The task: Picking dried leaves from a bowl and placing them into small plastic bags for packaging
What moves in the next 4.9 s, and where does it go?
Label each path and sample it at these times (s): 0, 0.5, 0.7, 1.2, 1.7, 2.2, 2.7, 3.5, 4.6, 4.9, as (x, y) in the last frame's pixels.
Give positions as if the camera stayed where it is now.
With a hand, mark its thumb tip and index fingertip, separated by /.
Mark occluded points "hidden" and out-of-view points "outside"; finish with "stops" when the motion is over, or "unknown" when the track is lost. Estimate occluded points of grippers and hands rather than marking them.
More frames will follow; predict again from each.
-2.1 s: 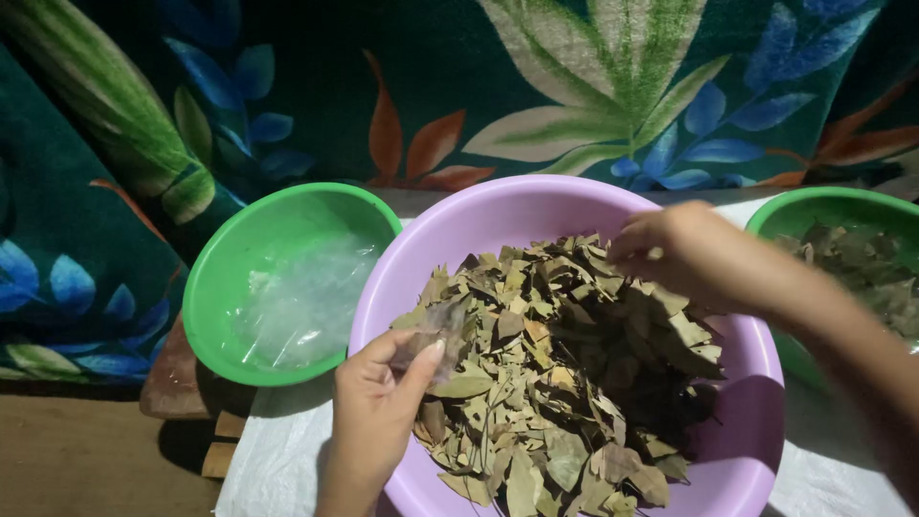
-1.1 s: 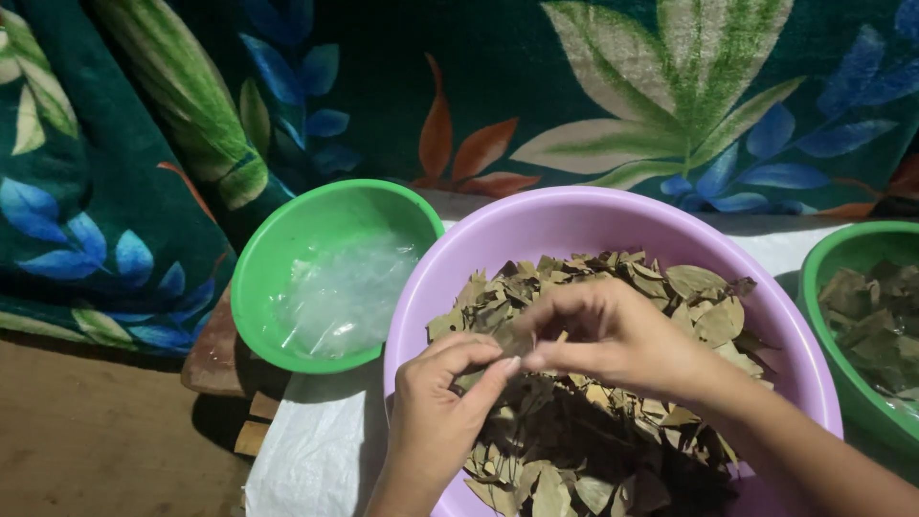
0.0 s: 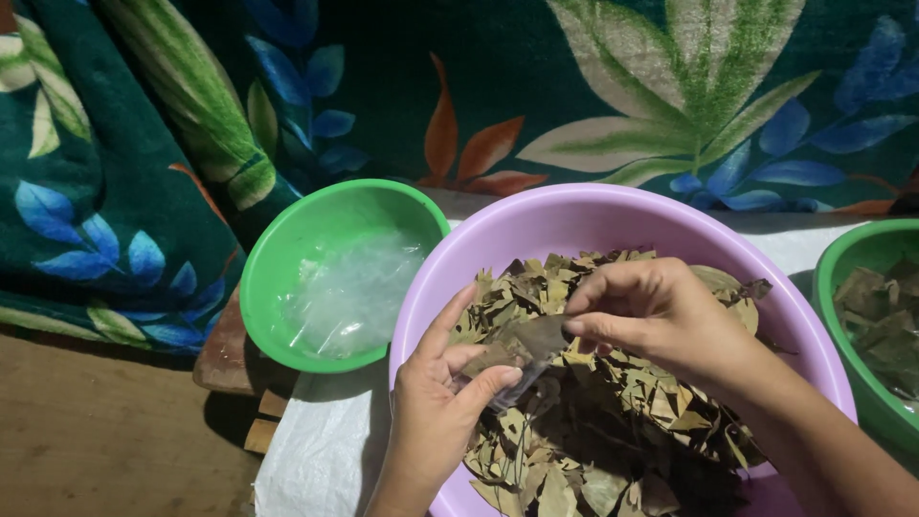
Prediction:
small clear plastic bag: (508, 365) (507, 370) (518, 372) (526, 385) (520, 372) (496, 354) (526, 374) (534, 380) hidden hidden
dried brownish leaf piece: (541, 335) (539, 346) (534, 354) (530, 376) hidden hidden hidden hidden hidden hidden
left hand: (519, 372)/(472, 285) (507, 363)/(477, 284) (518, 374)/(478, 283) (547, 411)/(449, 274) (530, 378)/(529, 356) (519, 370)/(518, 351) (515, 374)/(533, 356) (509, 388)/(520, 380) (493, 380)/(487, 345) (490, 373)/(486, 345)
right hand: (566, 329)/(568, 324) (564, 335)/(559, 330) (552, 346)/(551, 336) (547, 377)/(530, 343) (534, 374)/(539, 364) (554, 361)/(515, 295) (535, 353)/(506, 301) (542, 385)/(545, 375) (630, 459)/(571, 360) (590, 448)/(529, 402)

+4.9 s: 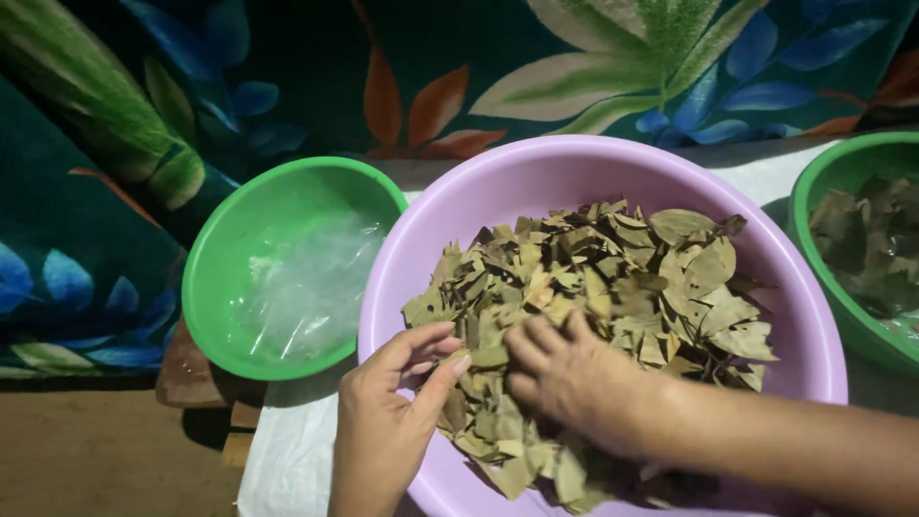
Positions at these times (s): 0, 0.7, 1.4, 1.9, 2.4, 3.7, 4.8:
dried olive leaf piece: hidden hidden hidden hidden (553, 327) (585, 325) (585, 317)
left hand: (462, 361)/(454, 330) (468, 366)/(485, 374) (483, 375)/(503, 384) (508, 326)/(523, 303) (562, 349)/(576, 361) (315, 306)/(312, 303) (295, 283)/(303, 257)
right hand: (578, 413)/(512, 375) (667, 281)/(621, 272) (609, 266)/(582, 191) (585, 352)/(598, 354) (563, 319)/(553, 313) (587, 340)/(590, 328) (592, 334)/(574, 311)

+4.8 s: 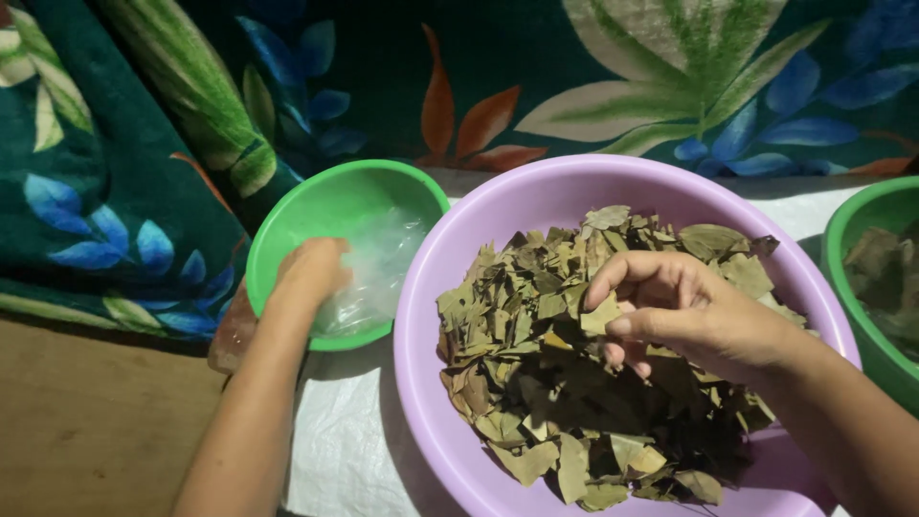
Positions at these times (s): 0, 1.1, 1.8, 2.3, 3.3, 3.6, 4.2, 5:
small clear plastic bag: hidden (308, 189) (572, 274) (571, 295) (587, 283) (587, 296) (565, 292) (578, 296)
dried olive leaf piece: (602, 316) (598, 319) (602, 264) (590, 288) (612, 298) (616, 303) (612, 300) (569, 291)
left hand: (340, 274)/(349, 251) (326, 191)/(345, 185) (571, 277)/(591, 269) (572, 272)/(588, 260) (594, 311)/(569, 297) (577, 282)/(572, 272) (580, 284)/(567, 241) (595, 318)/(592, 235)
right hand: (607, 331)/(592, 310) (595, 321)/(568, 270) (608, 266)/(620, 248) (592, 283)/(593, 284) (618, 269)/(618, 259) (608, 300)/(606, 298) (592, 282)/(599, 286) (586, 302)/(604, 280)

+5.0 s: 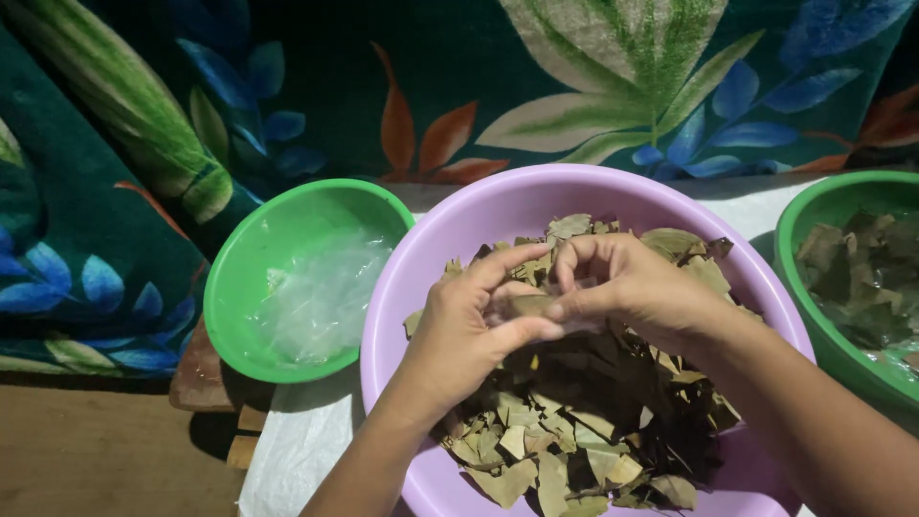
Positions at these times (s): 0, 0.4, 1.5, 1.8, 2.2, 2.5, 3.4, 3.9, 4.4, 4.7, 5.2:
small clear plastic bag: (543, 312) (553, 313) (466, 384) (474, 390) (489, 388) (507, 401) (519, 382) (518, 396) (504, 392) (517, 412) (501, 398)
dried pale green leaf piece: hidden hidden hidden hidden (566, 365) (537, 382) (527, 353) (545, 344) (561, 345) (557, 367) (548, 343)
left hand: (559, 334)/(552, 249) (535, 299)/(550, 239) (459, 384)/(439, 325) (450, 403)/(460, 415) (503, 399)/(502, 384) (536, 395)/(531, 389) (535, 400)/(517, 367) (520, 394)/(524, 365) (511, 386)/(476, 317) (528, 407)/(494, 319) (501, 392)/(468, 310)
right hand: (551, 316)/(567, 293) (542, 303)/(550, 297) (561, 469)/(540, 440) (557, 446)/(553, 447) (580, 335)/(596, 338) (563, 364)/(565, 360) (565, 372)/(582, 380) (577, 341)/(567, 329) (587, 341)/(585, 327) (572, 356)/(564, 347) (577, 337)/(571, 327)

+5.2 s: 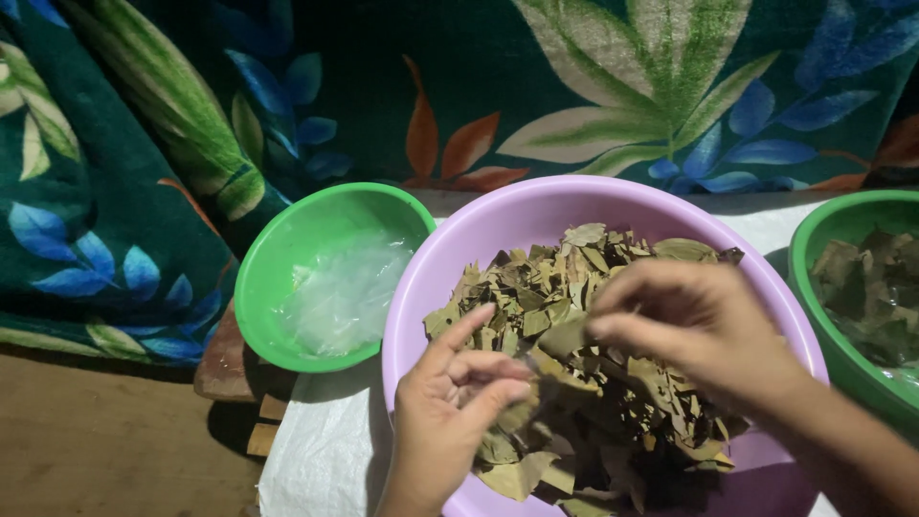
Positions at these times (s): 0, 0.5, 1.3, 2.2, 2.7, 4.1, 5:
small clear plastic bag: (517, 391) (501, 332) (543, 367) (508, 347) (540, 347) (537, 354) (560, 340)
dried pale green leaf piece: (564, 337) (554, 265) (561, 312) (569, 309) (537, 329) (534, 335) hidden
left hand: (518, 385)/(488, 306) (507, 321)/(482, 247) (538, 342)/(529, 247) (499, 339)/(519, 242) (548, 375)/(495, 242) (557, 358)/(526, 257) (566, 370)/(522, 247)
right hand: (593, 333)/(587, 323) (588, 262)/(601, 256) (589, 303)/(598, 297) (584, 298)/(581, 289) (554, 318)/(575, 312) (551, 322)/(551, 322) (563, 322)/(568, 329)

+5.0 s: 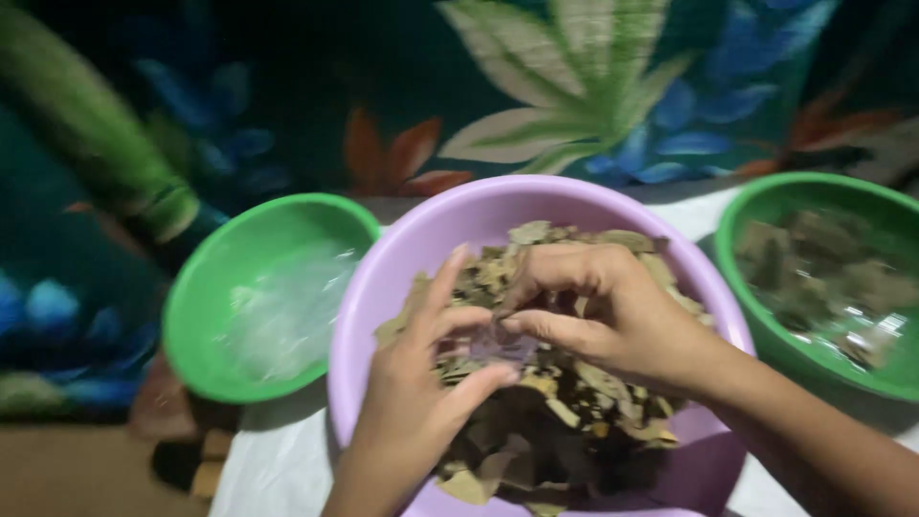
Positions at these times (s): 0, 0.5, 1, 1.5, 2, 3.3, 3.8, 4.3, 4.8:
small clear plastic bag: (503, 342) (892, 257) (803, 251) hidden hidden hidden hidden hidden hidden
right hand: (501, 325)/(508, 331) (906, 226)/(899, 220) (785, 261)/(783, 247) (580, 386)/(571, 379) (549, 361)/(533, 314) (535, 436)/(536, 429) (561, 417)/(552, 412) (556, 435)/(537, 428) (535, 414)/(539, 408)

